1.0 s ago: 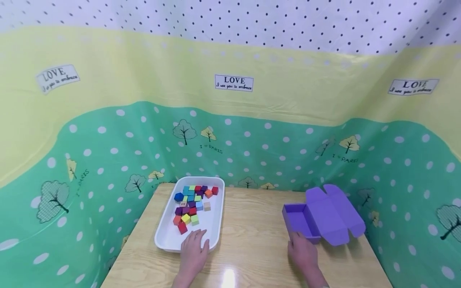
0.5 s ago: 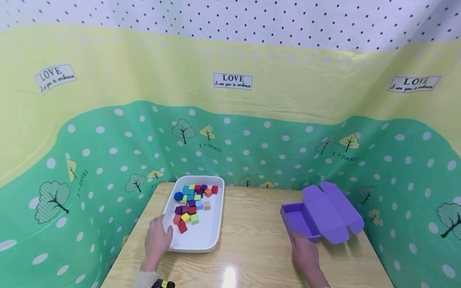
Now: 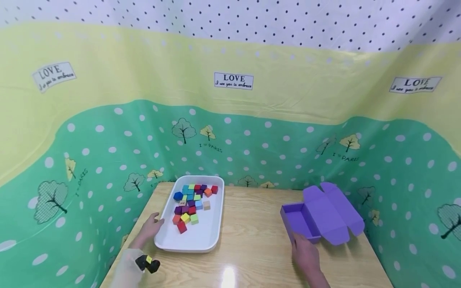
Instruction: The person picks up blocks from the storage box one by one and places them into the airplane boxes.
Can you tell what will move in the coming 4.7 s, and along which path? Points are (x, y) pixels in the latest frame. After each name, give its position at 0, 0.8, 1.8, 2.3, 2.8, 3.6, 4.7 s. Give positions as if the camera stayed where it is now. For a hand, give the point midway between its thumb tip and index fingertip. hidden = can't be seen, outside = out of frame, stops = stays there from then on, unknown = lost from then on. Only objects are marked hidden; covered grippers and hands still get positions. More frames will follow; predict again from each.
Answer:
white plastic tray: (192, 214) (191, 215) (192, 214) (192, 214) (193, 215) (195, 216) (201, 216)
purple cardboard box: (316, 218) (317, 220) (314, 220) (311, 222) (305, 221) (297, 221) (296, 223)
left hand: (155, 218) (163, 213) (164, 217) (165, 218) (166, 212) (167, 213) (172, 214)
right hand: (292, 240) (290, 240) (289, 241) (283, 243) (277, 241) (266, 241) (265, 242)

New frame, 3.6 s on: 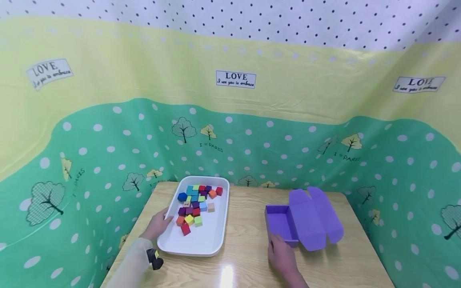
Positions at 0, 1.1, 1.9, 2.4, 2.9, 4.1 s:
white plastic tray: (196, 217) (201, 217) (206, 218) (208, 216) (208, 218) (211, 220)
left hand: (167, 213) (172, 214) (177, 215) (178, 214) stops
right hand: (268, 242) (266, 243) (264, 241) (261, 240) (261, 241) (221, 224)

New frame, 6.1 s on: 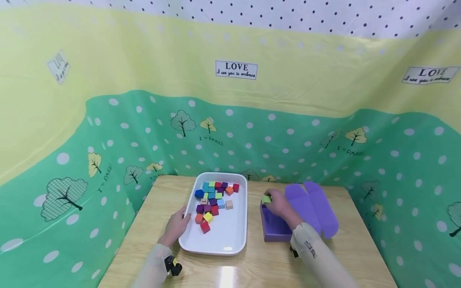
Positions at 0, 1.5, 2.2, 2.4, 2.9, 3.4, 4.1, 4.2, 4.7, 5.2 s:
light green block: (266, 200) (265, 209) stops
right hand: (264, 201) (269, 215) stops

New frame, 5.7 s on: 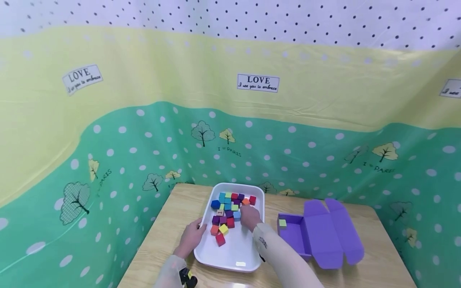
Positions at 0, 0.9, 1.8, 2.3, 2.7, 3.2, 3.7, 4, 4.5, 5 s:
natural wood block: hidden (272, 211) (290, 220) (288, 222) (288, 223) (290, 223) (291, 225) (291, 224) hidden hidden
right hand: (239, 219) (270, 214) (288, 222) (287, 225) (286, 226) (294, 230) (294, 231) (290, 232) (288, 236) (278, 235)

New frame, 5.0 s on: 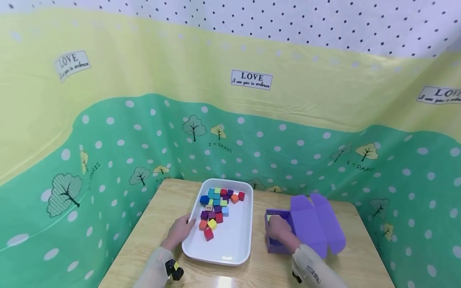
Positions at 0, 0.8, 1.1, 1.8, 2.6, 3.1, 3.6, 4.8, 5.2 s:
light blue block: (225, 211) (225, 211) (228, 211) (236, 209) (280, 211) (284, 213) stops
right hand: (267, 229) (222, 215) (220, 213) (234, 211) (278, 213) (284, 215) stops

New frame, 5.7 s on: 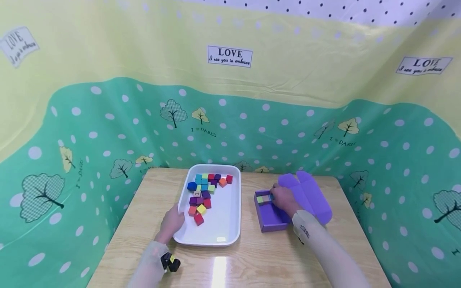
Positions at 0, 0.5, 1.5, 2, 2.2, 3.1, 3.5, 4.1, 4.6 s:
right hand: (271, 199) (271, 201) (271, 200) (275, 203) (275, 203) (202, 214) (195, 224) (194, 225) (199, 224)

